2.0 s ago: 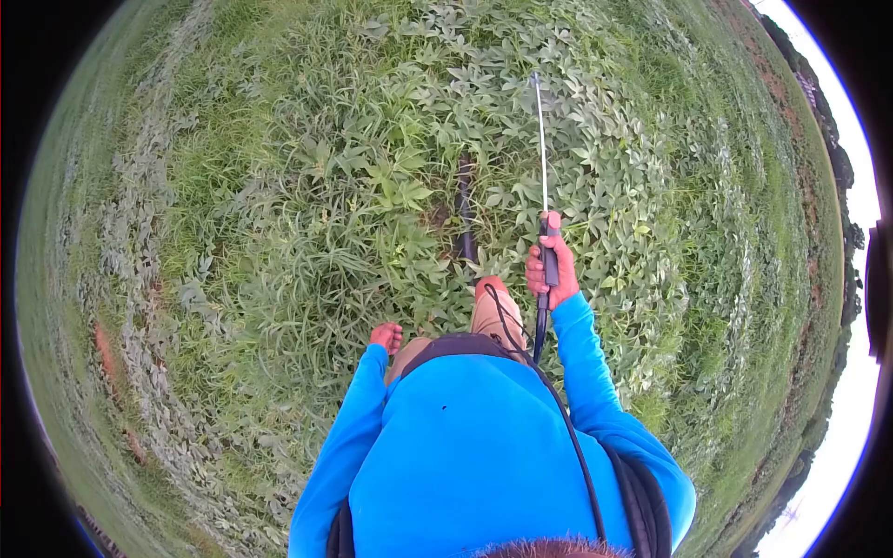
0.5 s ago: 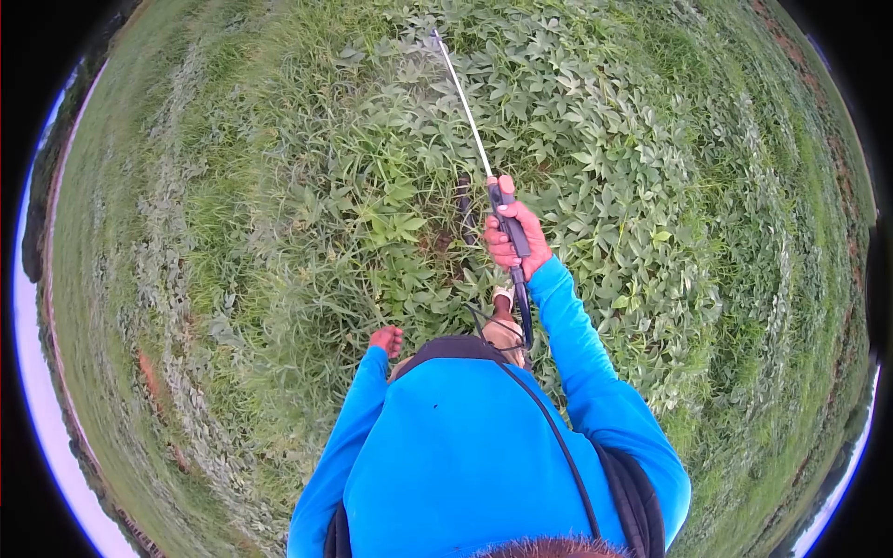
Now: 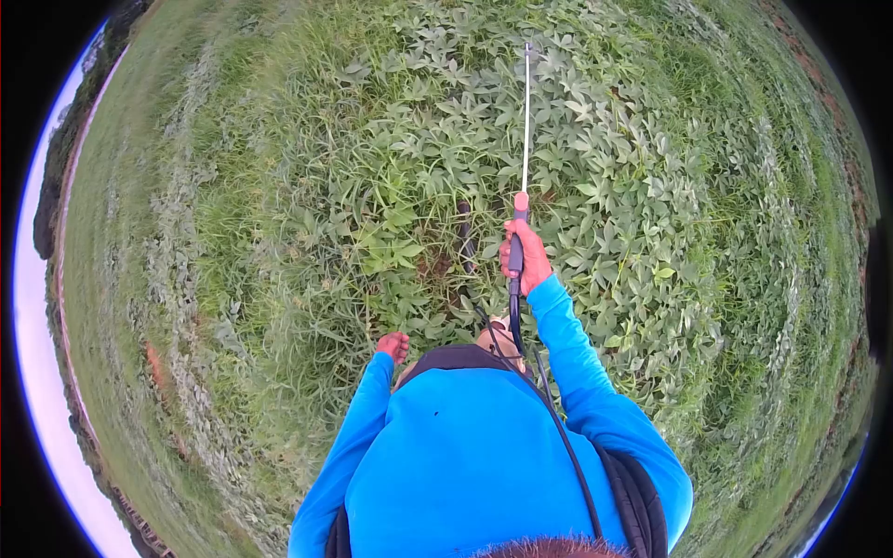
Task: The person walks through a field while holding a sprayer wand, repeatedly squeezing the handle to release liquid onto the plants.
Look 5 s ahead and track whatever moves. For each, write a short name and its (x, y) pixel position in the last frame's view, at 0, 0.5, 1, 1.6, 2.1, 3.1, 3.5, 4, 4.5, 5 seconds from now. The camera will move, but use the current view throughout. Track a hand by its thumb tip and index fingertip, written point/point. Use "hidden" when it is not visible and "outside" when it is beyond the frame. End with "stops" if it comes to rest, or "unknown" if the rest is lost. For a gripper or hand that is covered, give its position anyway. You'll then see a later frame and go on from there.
metal sprayer wand with black and orange handle: (526, 167) (427, 142) (321, 130) (348, 81) (451, 83) (278, 41) (323, 11) (426, 2) outside outside
left hand: (400, 331)/(405, 338) (382, 298)/(391, 304) (375, 298)/(382, 301) (372, 241)/(380, 246) (391, 260)/(400, 265) (363, 182)/(371, 186) (359, 170)/(366, 174) (371, 162)/(377, 167) (402, 112)/(407, 117) (385, 121)/(391, 124)
right hand: (513, 224)/(512, 236) (469, 177)/(471, 198) (369, 153)/(377, 169) (373, 103)/(380, 118) (465, 120)/(470, 136) (304, 47)/(307, 55) (339, 21)/(341, 31) (430, 23)/(431, 33) outside outside

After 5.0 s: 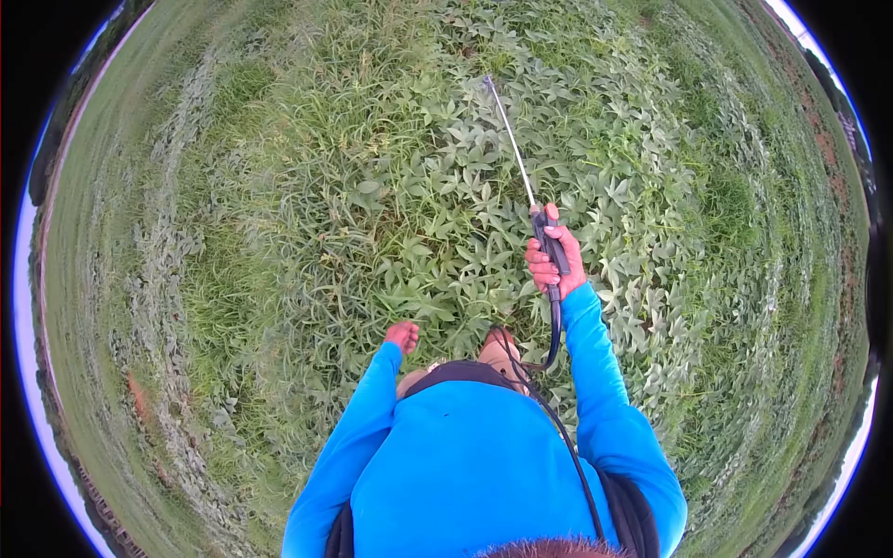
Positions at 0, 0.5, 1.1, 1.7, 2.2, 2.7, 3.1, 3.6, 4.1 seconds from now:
metal sprayer wand with black and orange handle: (527, 186) (383, 175) (377, 103) (550, 113) (569, 156) (451, 119) (352, 53) (399, 26) (502, 52)
left hand: (410, 323)/(416, 329) (386, 353)/(394, 359) (409, 307)/(417, 311) (395, 302)/(405, 310) (425, 275)/(428, 283) (416, 221)/(421, 230) (397, 216)/(403, 223) (394, 183)/(399, 188) (408, 217)/(414, 224)
right hand: (553, 229)/(544, 247) (429, 219)/(426, 241) (399, 143)/(408, 160) (566, 169)/(568, 184) (622, 215)/(620, 230) (555, 146)/(555, 153) (431, 58)/(435, 67) (441, 46)/(445, 57) (549, 94)/(536, 102)

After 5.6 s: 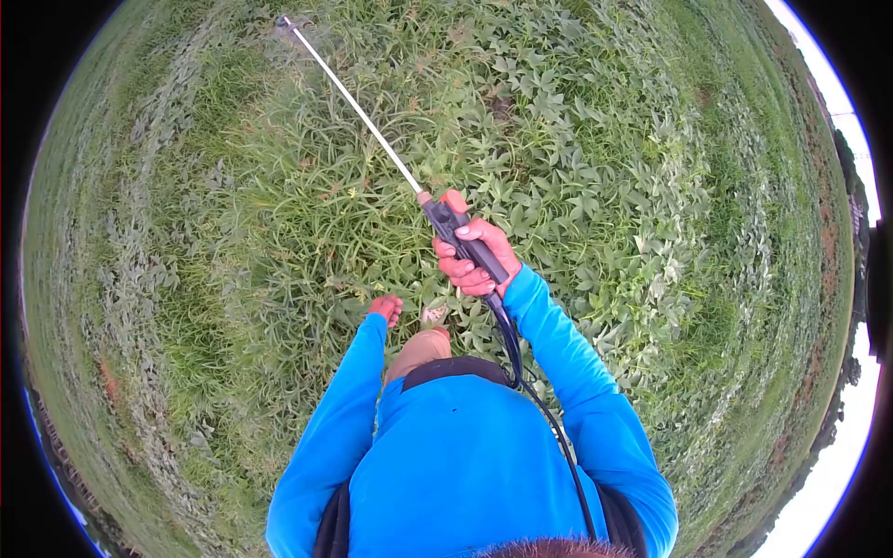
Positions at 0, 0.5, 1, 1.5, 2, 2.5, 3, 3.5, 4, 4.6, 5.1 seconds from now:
metal sprayer wand with black and orange handle: (396, 160) (459, 120) (561, 171) (629, 206) (672, 199) (623, 138) (537, 66) (573, 27) (645, 73) (688, 74) (641, 46)
left hand: (394, 294)/(400, 304) (380, 294)/(384, 301) (389, 280)/(394, 290) (407, 269)/(411, 279) (457, 223)/(459, 233) (426, 244)/(429, 252) (411, 258)/(417, 265) (446, 206)/(452, 217) (472, 186)/(476, 198) (448, 141)/(449, 155) (415, 169)/(419, 175)
right hand: (464, 230)/(458, 253) (515, 184)/(502, 209) (604, 247)/(592, 270) (641, 267)/(629, 284) (657, 243)/(650, 257) (641, 185)/(631, 196) (574, 117)/(569, 135) (584, 68)/(582, 80) (637, 92)/(627, 100) (678, 83)/(668, 89) (646, 67)/(639, 74)

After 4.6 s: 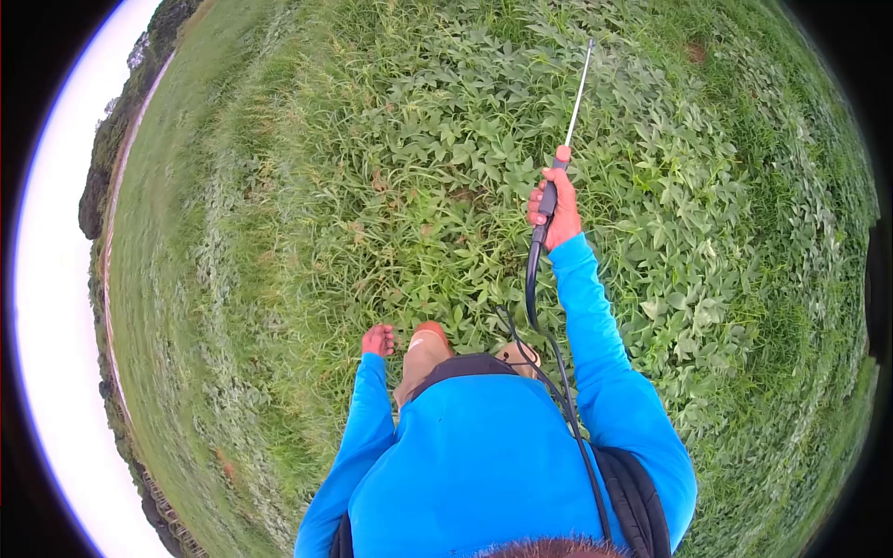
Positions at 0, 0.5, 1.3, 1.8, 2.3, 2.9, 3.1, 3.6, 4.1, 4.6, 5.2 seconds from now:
metal sprayer wand with black and orange handle: (569, 137) (483, 148) (294, 143) (291, 124) (350, 116) (439, 89) (455, 68) (344, 64) (284, 53) (335, 24) (402, 22)
left hand: (381, 323)/(389, 330) (378, 338)/(385, 339) (386, 264)/(395, 270) (384, 294)/(393, 298) (397, 300)/(406, 304) (408, 253)/(416, 258) (409, 225)/(418, 231) (399, 200)/(407, 205) (384, 195)/(391, 199) (382, 193)/(389, 197) (404, 172)/(410, 178)
right hand: (552, 170)/(548, 184) (499, 178)/(494, 196) (334, 155)/(338, 169) (311, 132)/(317, 146) (370, 135)/(374, 149) (446, 125)/(447, 140) (457, 101)/(458, 114) (364, 76)/(361, 87) (303, 57)/(305, 67) (353, 30)/(351, 42) (407, 39)/(411, 49)

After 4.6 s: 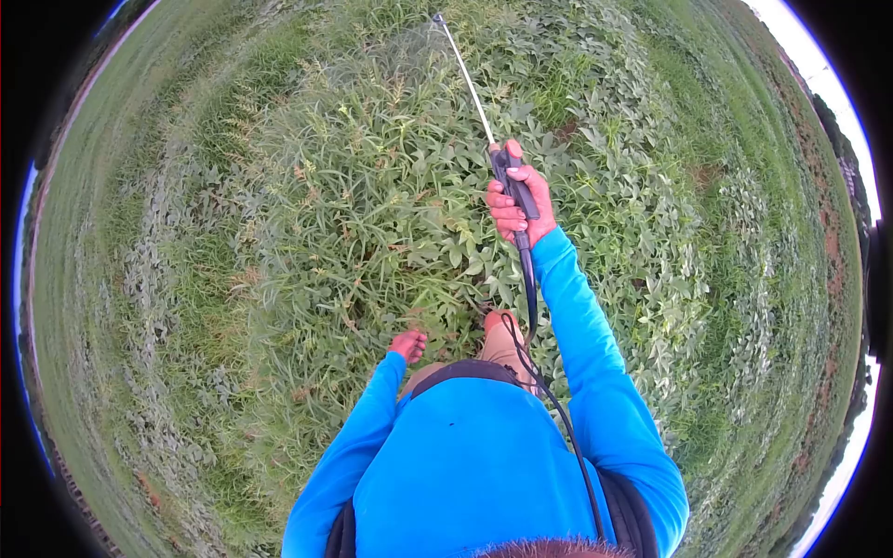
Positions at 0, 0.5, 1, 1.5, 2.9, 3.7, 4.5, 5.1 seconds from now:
metal sprayer wand with black and orange handle: (487, 128) (570, 183) (647, 158) (653, 138) outside (622, 57) (640, 30) (620, 23)
left hand: (416, 333)/(424, 339) (446, 312)/(451, 322) (497, 258)/(502, 269) (483, 224)/(489, 234) (433, 151)/(435, 156) (519, 108)/(520, 115) (520, 101)/(520, 108) (509, 94)/(509, 100)
right hand: (516, 168)/(506, 188) (574, 225)/(568, 240) (641, 192)/(626, 198) (648, 164)/(642, 174) (540, 10)/(536, 18) (664, 81)/(663, 88) (652, 52)/(651, 57) (639, 45)/(638, 50)

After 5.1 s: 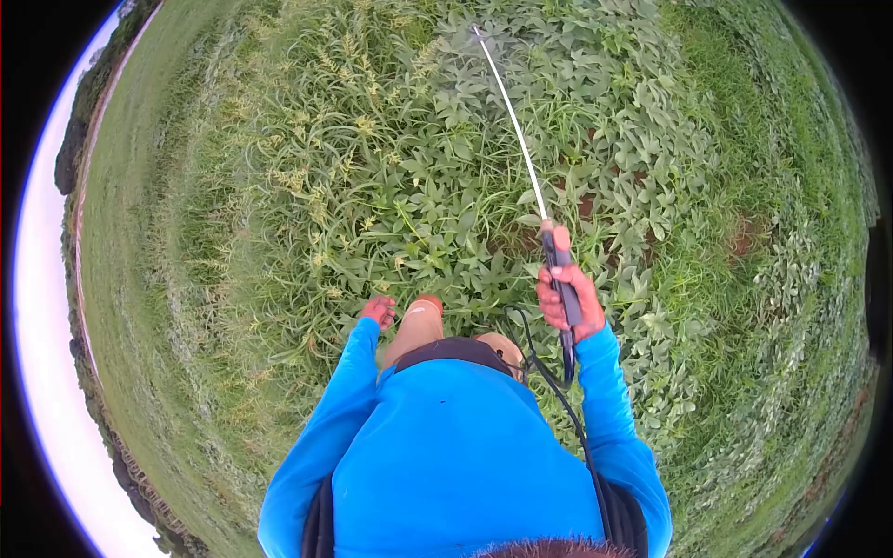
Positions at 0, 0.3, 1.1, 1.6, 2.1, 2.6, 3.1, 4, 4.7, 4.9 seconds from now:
metal sprayer wand with black and orange handle: (534, 181) (546, 202) (327, 75) (317, 48) (345, 99) (289, 34) outside (449, 2) (476, 19) outside
left hand: (387, 300)/(391, 303) (389, 313)/(396, 317) (408, 196)/(412, 200) (398, 212)/(403, 215) (402, 196)/(406, 199) (398, 199)/(404, 203) (395, 205)/(399, 210) (413, 177)/(416, 183) (414, 172)/(417, 179) (419, 167)/(422, 174)
right hand: (558, 269)/(554, 282) (552, 315)/(554, 319) (413, 85)/(419, 109) (372, 43)/(378, 65) (413, 52)/(433, 69) (331, 36)/(336, 47) outside (494, 24)/(484, 44) (525, 48)/(514, 67) (557, 21)/(543, 35)

